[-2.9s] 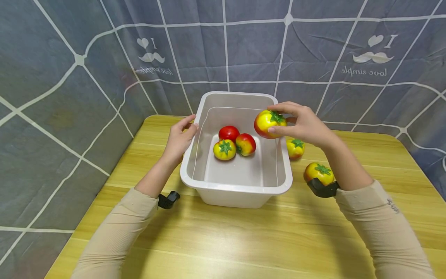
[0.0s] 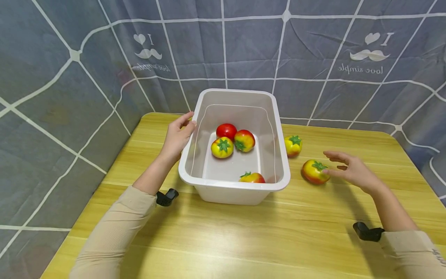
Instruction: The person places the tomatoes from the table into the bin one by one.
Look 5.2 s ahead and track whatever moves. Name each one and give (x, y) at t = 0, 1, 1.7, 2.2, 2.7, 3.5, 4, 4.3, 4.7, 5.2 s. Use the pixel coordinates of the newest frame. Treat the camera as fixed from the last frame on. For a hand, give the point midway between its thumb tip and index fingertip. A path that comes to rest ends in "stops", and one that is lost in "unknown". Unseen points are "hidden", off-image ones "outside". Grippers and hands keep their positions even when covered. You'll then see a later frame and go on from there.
red and yellow tomato: (316, 172) (314, 171) (313, 169) (313, 160) (312, 153) (306, 128) (290, 122) (283, 118) (276, 117) (270, 121)
right hand: (323, 162) (316, 168) (315, 165) (315, 157) (313, 149) (309, 125) (293, 119) (286, 115) (279, 114) (273, 116)

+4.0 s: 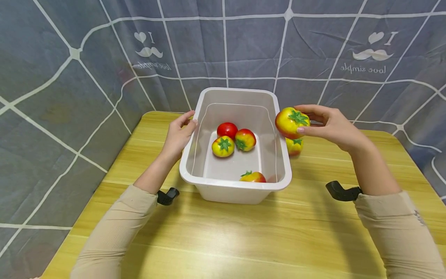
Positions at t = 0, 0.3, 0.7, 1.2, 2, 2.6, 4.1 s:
red and yellow tomato: (292, 123) (284, 119) (278, 118) (271, 121) (220, 173) stops
right hand: (295, 119) (287, 116) (280, 114) (275, 116) (278, 116) (301, 120) (301, 141)

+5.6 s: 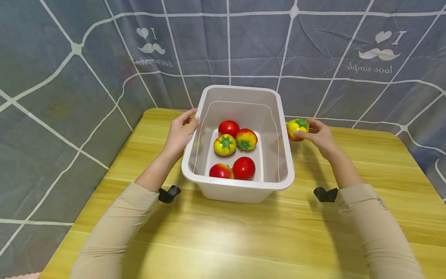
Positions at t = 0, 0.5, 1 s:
red and yellow tomato: (298, 129) (310, 104) (300, 104)
right hand: (300, 124) (314, 99) (303, 99)

